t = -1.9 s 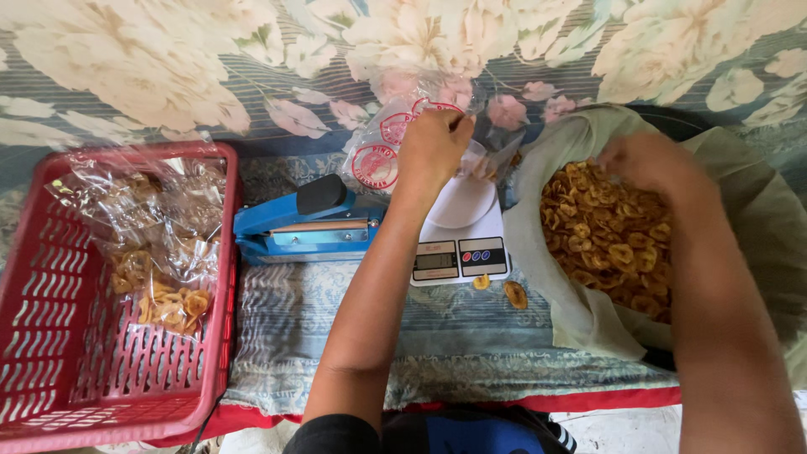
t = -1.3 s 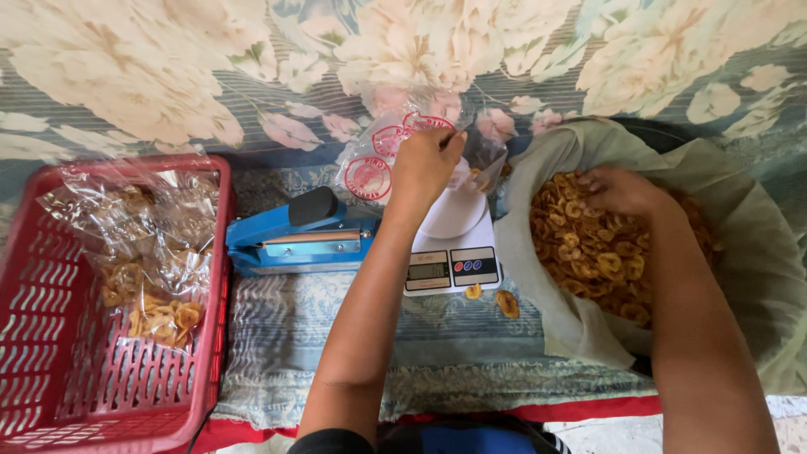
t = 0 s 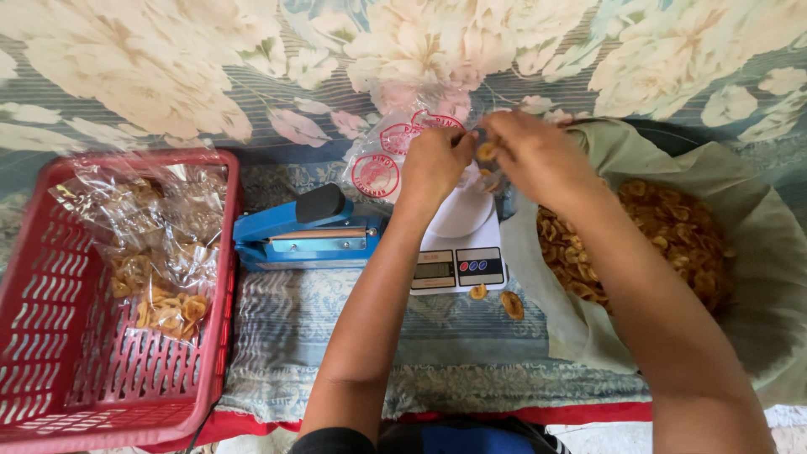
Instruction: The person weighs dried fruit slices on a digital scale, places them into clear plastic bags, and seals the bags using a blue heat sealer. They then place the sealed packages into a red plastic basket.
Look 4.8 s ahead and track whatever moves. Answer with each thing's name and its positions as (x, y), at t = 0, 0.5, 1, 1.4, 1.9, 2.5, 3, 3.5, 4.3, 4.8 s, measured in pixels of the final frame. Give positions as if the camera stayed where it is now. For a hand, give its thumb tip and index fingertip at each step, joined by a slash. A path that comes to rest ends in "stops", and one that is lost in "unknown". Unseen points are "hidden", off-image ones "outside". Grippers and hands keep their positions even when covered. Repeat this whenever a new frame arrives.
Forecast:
clear plastic bag: (483, 170) (484, 167) (483, 171) (483, 172) (492, 173) (482, 167) (471, 149) (465, 164) stops
left hand: (472, 136)/(466, 150) (471, 141)/(467, 147) (471, 150)/(467, 153) (471, 151)/(466, 154) (482, 155)/(476, 161) (473, 146)/(467, 152) (453, 126)/(449, 132) (444, 129)/(441, 132) (451, 130)/(447, 135) (453, 132)/(449, 136)
right hand: (501, 149)/(488, 121) (499, 131)/(495, 112) (496, 135)/(491, 124) (497, 136)/(494, 129) (511, 135)/(507, 127) (490, 163)/(489, 151) (499, 150)/(500, 143) (489, 155)/(486, 147) (586, 199)/(608, 173) (594, 198)/(610, 184)

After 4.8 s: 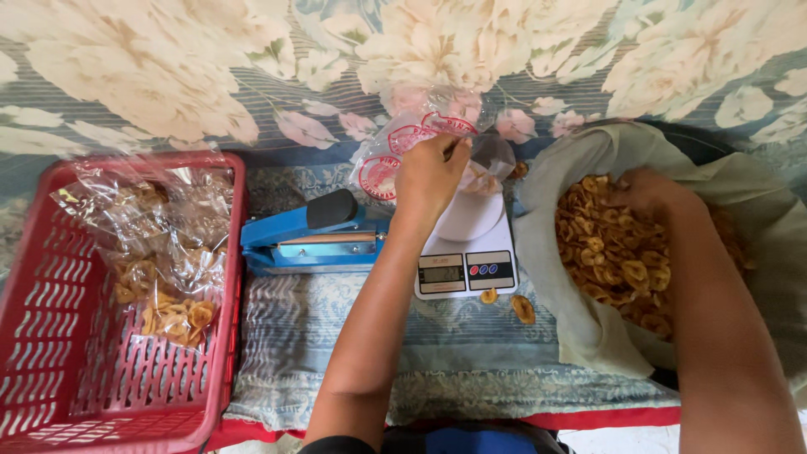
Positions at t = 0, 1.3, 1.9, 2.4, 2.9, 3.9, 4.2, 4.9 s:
handful of dried banana slices: hidden (634, 193) (508, 141) (498, 144) (489, 146) hidden hidden hidden
left hand: (469, 140)/(463, 144) (468, 140)/(464, 140) (470, 140)/(468, 140) (473, 139)/(472, 141) (460, 137)/(459, 137) (455, 130)/(453, 134) (453, 125)/(448, 131) (464, 133)/(463, 132)
right hand: (607, 203)/(622, 188) (641, 204)/(637, 194) (504, 147)/(497, 127) (508, 141)/(498, 133) (501, 137)/(485, 119) (500, 175)/(492, 152) (499, 155)/(506, 146) (520, 159)/(520, 147)

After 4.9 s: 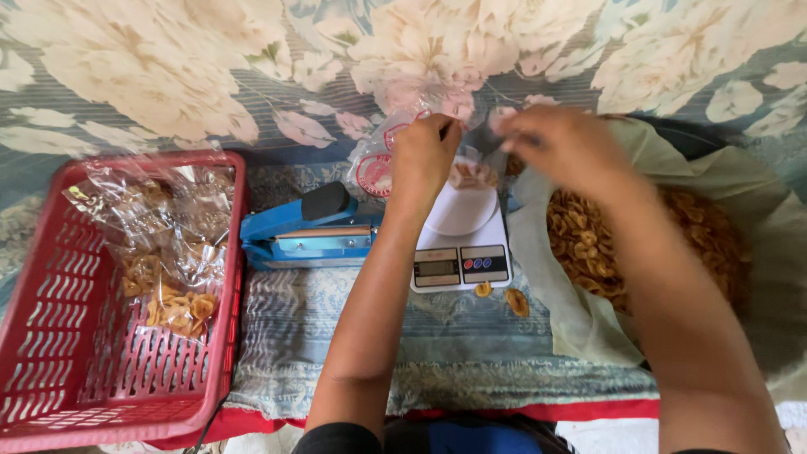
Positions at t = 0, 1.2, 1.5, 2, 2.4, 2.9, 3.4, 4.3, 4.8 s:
handful of dried banana slices: hidden (626, 163) (535, 116) (487, 175) hidden hidden hidden hidden hidden
left hand: (457, 122)/(456, 122) (466, 127)/(462, 136) (466, 131)/(462, 140) (462, 133)/(462, 136) (457, 131)/(455, 132) (454, 126)/(452, 130) (454, 131)/(451, 134) (451, 132)/(448, 138) (451, 142)/(447, 141)
right hand: (512, 146)/(512, 135) (631, 165)/(626, 150) (549, 122)/(540, 98) (493, 138)/(477, 118) (511, 155)/(508, 149) (514, 132)/(512, 126) (506, 143)/(501, 133) (488, 156)/(488, 148) (485, 157)/(483, 149)

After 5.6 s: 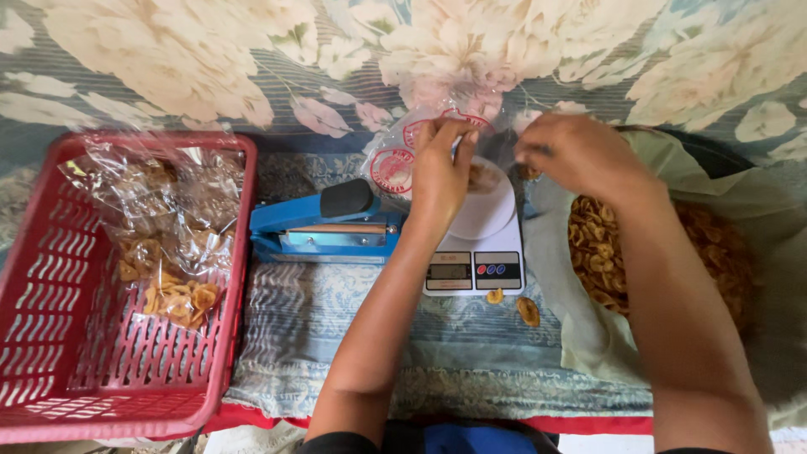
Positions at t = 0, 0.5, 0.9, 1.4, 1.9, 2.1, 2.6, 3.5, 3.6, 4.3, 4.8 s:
clear plastic bag: (488, 166) (491, 163) (490, 175) (486, 183) (489, 191) (486, 184) (488, 191) (475, 191) (475, 191) (476, 192) (470, 187)
left hand: (468, 137)/(469, 129) (467, 132)/(469, 123) (463, 175)/(464, 165) (467, 201)/(466, 175) (497, 220)/(472, 172) (467, 203)/(464, 175) (462, 212)/(464, 190) (478, 234)/(467, 194) (482, 236)/(468, 190) (487, 250)/(473, 190) (475, 262)/(472, 199)
right hand: (523, 154)/(525, 148) (526, 150)/(532, 142) (522, 184)/(524, 177) (519, 203)/(510, 188) (519, 217)/(504, 190) (516, 224)/(502, 195) (517, 225)/(512, 210) (551, 179)/(560, 168) (603, 175)/(609, 174) (618, 204)/(619, 180) (615, 201)/(618, 175)

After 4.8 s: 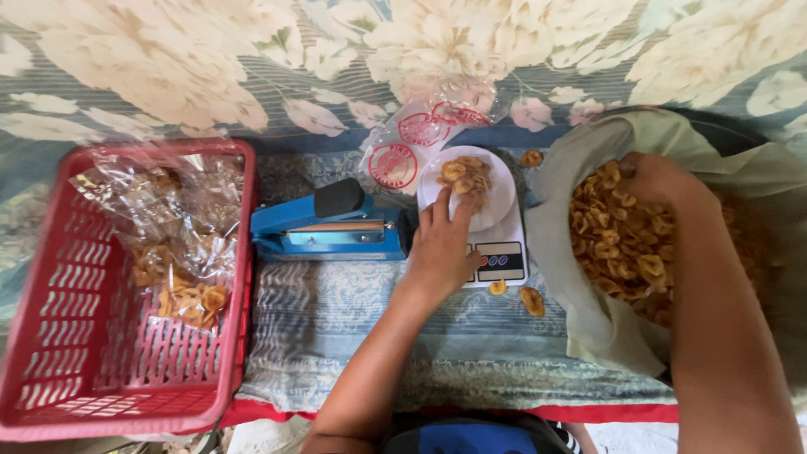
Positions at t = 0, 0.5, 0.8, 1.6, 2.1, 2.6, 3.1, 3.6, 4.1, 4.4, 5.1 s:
clear plastic bag: (468, 184) (469, 182) (469, 182) (479, 188) (478, 184) (488, 189) (501, 191) (498, 191) stops
handful of dried banana slices: hidden hidden hidden hidden hidden (639, 177) (506, 192) hidden hidden hidden hidden
handful of dried banana slices: hidden hidden hidden hidden hidden hidden hidden hidden hidden (679, 187) (672, 172)
left hand: (477, 259)/(470, 196) (469, 257)/(468, 197) (518, 255)/(539, 208) (454, 228)/(458, 183) (474, 218)/(471, 181) (484, 204)/(483, 186) (498, 173)/(489, 175) (498, 192)/(490, 179) (467, 243)/(480, 182) (466, 239)/(486, 185) (481, 220)/(484, 194)
right hand: (623, 191)/(626, 165) (624, 187)/(624, 163) (627, 182)/(620, 164) (651, 187)/(647, 160) (649, 179)/(647, 138) (650, 176)/(641, 168) (523, 207)/(523, 199) (573, 176)/(567, 170) (671, 176)/(676, 176) (692, 183)/(711, 182) (679, 165)/(679, 165)

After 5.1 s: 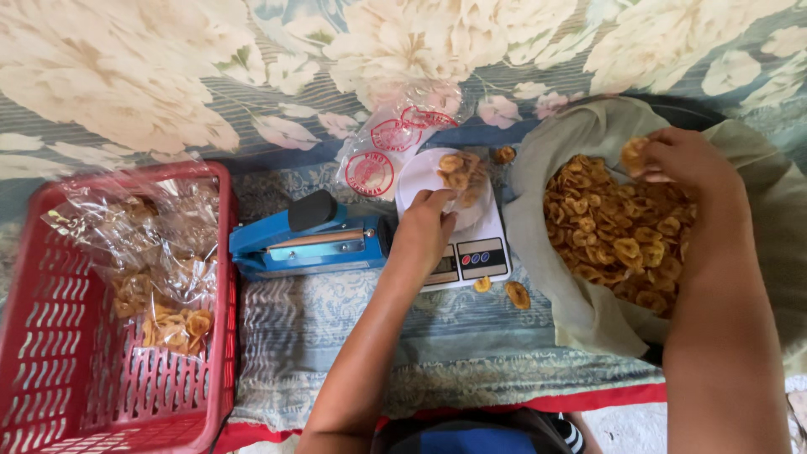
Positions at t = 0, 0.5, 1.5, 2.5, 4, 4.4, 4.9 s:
clear plastic bag: (465, 184) (466, 183) (468, 179) (459, 164) (449, 183) stops
handful of dried banana slices: (636, 155) (599, 167) (584, 162) (461, 172) hidden hidden hidden
left hand: (453, 219)/(453, 193) (458, 205)/(456, 194) (450, 218)/(449, 191) (451, 152)/(446, 149) (442, 210)/(431, 188) (425, 183)/(406, 154) (458, 243)/(429, 190)
right hand: (642, 148)/(642, 148) (609, 158)/(606, 153) (578, 173)/(583, 153) (471, 172)/(467, 157) (525, 183)/(521, 175) (581, 137)/(566, 120) (547, 144)/(539, 133)

